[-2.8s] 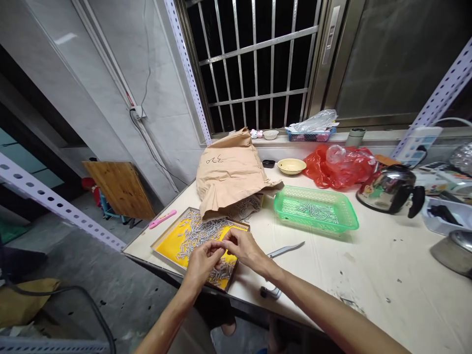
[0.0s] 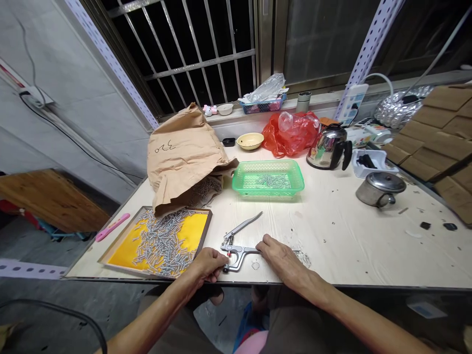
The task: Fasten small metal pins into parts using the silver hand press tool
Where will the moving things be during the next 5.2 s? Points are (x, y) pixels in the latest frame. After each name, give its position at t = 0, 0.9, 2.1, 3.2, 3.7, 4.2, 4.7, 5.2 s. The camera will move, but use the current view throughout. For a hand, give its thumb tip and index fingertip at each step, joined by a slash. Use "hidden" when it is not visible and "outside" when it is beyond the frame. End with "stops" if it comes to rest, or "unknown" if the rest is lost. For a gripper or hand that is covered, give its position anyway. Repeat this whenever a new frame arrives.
silver hand press tool: (240, 251) (241, 249) (251, 244) (235, 243) (240, 262) (241, 258) (243, 251) (243, 252)
small metal pin: hidden hidden hidden hidden hidden (183, 236) (229, 256) (230, 261)
left hand: (234, 257)/(223, 267) (231, 257)/(223, 269) (249, 250)/(250, 241) (271, 287)/(271, 271) (179, 244)/(184, 246) (185, 238)/(187, 242) (231, 252)/(227, 261) (234, 257)/(228, 267)
right hand: (268, 252)/(260, 256) (259, 253)/(257, 235) (257, 249)/(257, 241) (211, 268)/(212, 271) (263, 189)/(263, 182) (250, 259)/(252, 263) (252, 250)/(254, 253) (256, 251)/(254, 254)

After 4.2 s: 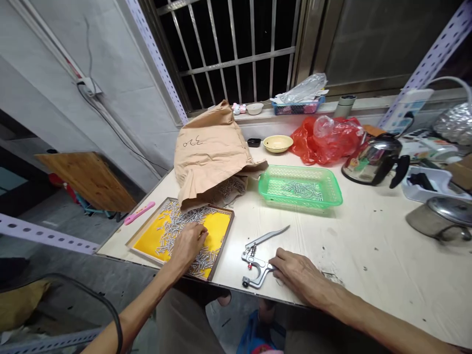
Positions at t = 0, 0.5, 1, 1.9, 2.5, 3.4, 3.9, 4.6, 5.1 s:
silver hand press tool: (263, 265) (265, 259) (266, 259) (266, 262) (266, 260) (278, 251) (261, 258) (253, 245) (259, 264)
small metal pin: (206, 232) (253, 261) (253, 268) (254, 272) (255, 271) hidden hidden hidden hidden
left hand: (209, 235)/(210, 238) (256, 259)/(250, 266) (259, 264)/(251, 273) (263, 272)/(251, 280) (259, 265)/(256, 261) (279, 256)/(275, 253) (291, 277)/(295, 260) (235, 286)/(242, 276) (206, 249)/(205, 255)
right hand: (277, 270)/(277, 274) (277, 260)/(279, 263) (281, 261)/(279, 264) (283, 274)/(272, 229) (283, 265)/(281, 247) (285, 252)/(288, 257) (288, 242)/(288, 239) (249, 274)/(249, 276) (260, 248)/(252, 247)

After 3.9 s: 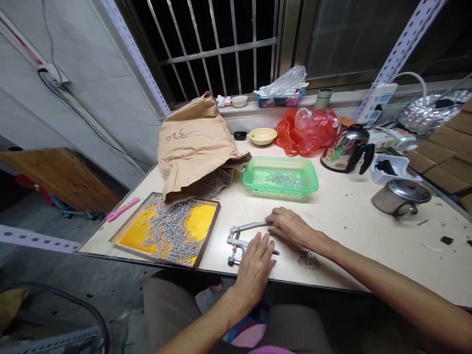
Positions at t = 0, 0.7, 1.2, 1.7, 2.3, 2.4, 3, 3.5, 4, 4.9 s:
silver hand press tool: (243, 245) (236, 233) (241, 250) (241, 250) (244, 247) (244, 246) (245, 246) (245, 245) (256, 242) (258, 235)
small metal pin: hidden hidden hidden (212, 246) (230, 254) (231, 253) (231, 256) (231, 255) hidden hidden
left hand: (270, 259)/(274, 244) (217, 270)/(224, 261) (191, 241)/(190, 247) (210, 246)/(211, 250) (231, 250)/(227, 257) (232, 252)/(228, 257) (238, 254)/(231, 256) (238, 252)/(230, 258) (255, 250)/(257, 231) (261, 239)/(257, 235)
right hand: (268, 228)/(269, 226) (232, 260)/(233, 262) (240, 234)/(232, 233) (266, 225)/(262, 221) (260, 250)/(258, 251) (260, 248)/(259, 250) (262, 258)/(255, 216) (263, 255)/(260, 229) (264, 253)/(260, 235) (262, 237)/(265, 236)

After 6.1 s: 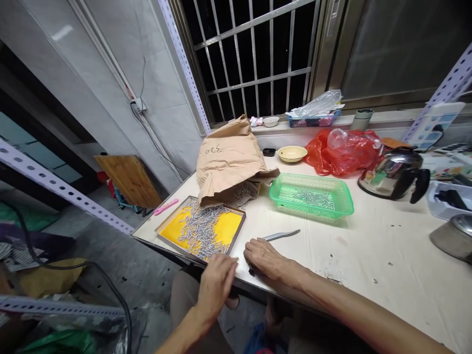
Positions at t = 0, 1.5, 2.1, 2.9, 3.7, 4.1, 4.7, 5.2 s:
silver hand press tool: (264, 242) (277, 259) (273, 261) (273, 261) (279, 256) (280, 257) stops
small metal pin: hidden hidden (222, 232) (240, 246) (267, 261) (268, 264) (269, 270) (269, 270)
left hand: (236, 268)/(240, 265) (216, 238)/(216, 240) (221, 234)/(220, 233) (241, 246)/(240, 249) (272, 259)/(262, 267) (276, 265)/(262, 271) (277, 273)/(264, 277) (277, 270)/(263, 278)
right hand: (251, 261)/(249, 262) (291, 261)/(291, 266) (225, 230)/(226, 241) (254, 235)/(248, 232) (307, 262)/(302, 267) (311, 265)/(302, 265) (299, 270)/(288, 229) (298, 266)/(293, 241)

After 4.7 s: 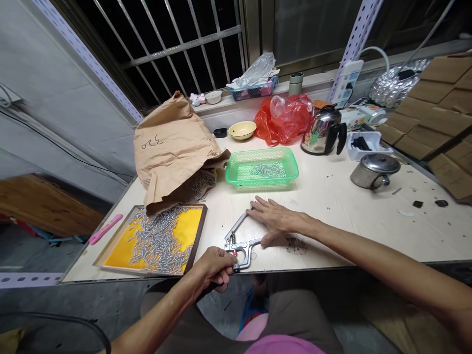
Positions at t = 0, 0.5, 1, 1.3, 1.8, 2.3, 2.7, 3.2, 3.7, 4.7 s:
silver hand press tool: (246, 246) (246, 245) (253, 236) (252, 234) (247, 226) (235, 240) (236, 246) (238, 249) (238, 249) (248, 244)
left hand: (244, 259)/(233, 268) (243, 257)/(232, 270) (253, 246)/(252, 227) (254, 239)/(253, 233) (253, 240)/(256, 229) (267, 261)/(269, 245) (269, 273)/(268, 261) (179, 249)/(183, 248) (173, 251)/(176, 253) (217, 258)/(221, 259)
right hand: (263, 247)/(248, 212) (262, 243)/(255, 221) (260, 244)/(259, 228) (258, 237)/(260, 234) (256, 234)/(257, 223) (239, 229)/(240, 230) (220, 254)/(222, 258) (254, 163)/(254, 158) (252, 239)/(251, 240) (266, 241)/(267, 246)

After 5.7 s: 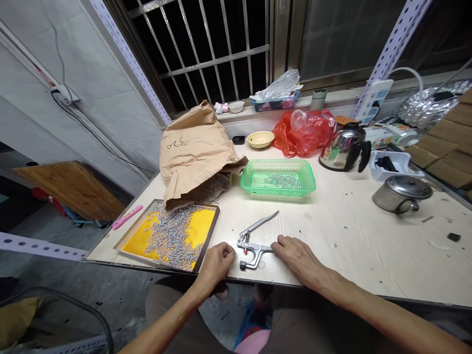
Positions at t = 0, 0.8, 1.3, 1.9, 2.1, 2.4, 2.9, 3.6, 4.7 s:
silver hand press tool: (257, 249) (257, 248) (258, 250) (257, 249) (260, 246) (266, 240) (267, 239) (251, 248) (251, 252)
small metal pin: (234, 254) (245, 258) (245, 260) (244, 260) hidden hidden hidden hidden hidden
left hand: (233, 253)/(233, 258) (248, 258)/(240, 265) (248, 260)/(244, 266) (244, 256)/(241, 259) (258, 259)/(257, 240) (268, 248)/(267, 237) (268, 241)/(265, 240) (282, 272)/(286, 253) (185, 234)/(188, 236)
right hand: (283, 251)/(279, 256) (283, 252)/(278, 255) (281, 266)/(266, 219) (273, 252)/(273, 236) (273, 252)/(273, 236) (272, 250)/(272, 237) (269, 241)/(273, 239) (263, 224)/(263, 224) (275, 198)/(275, 191)

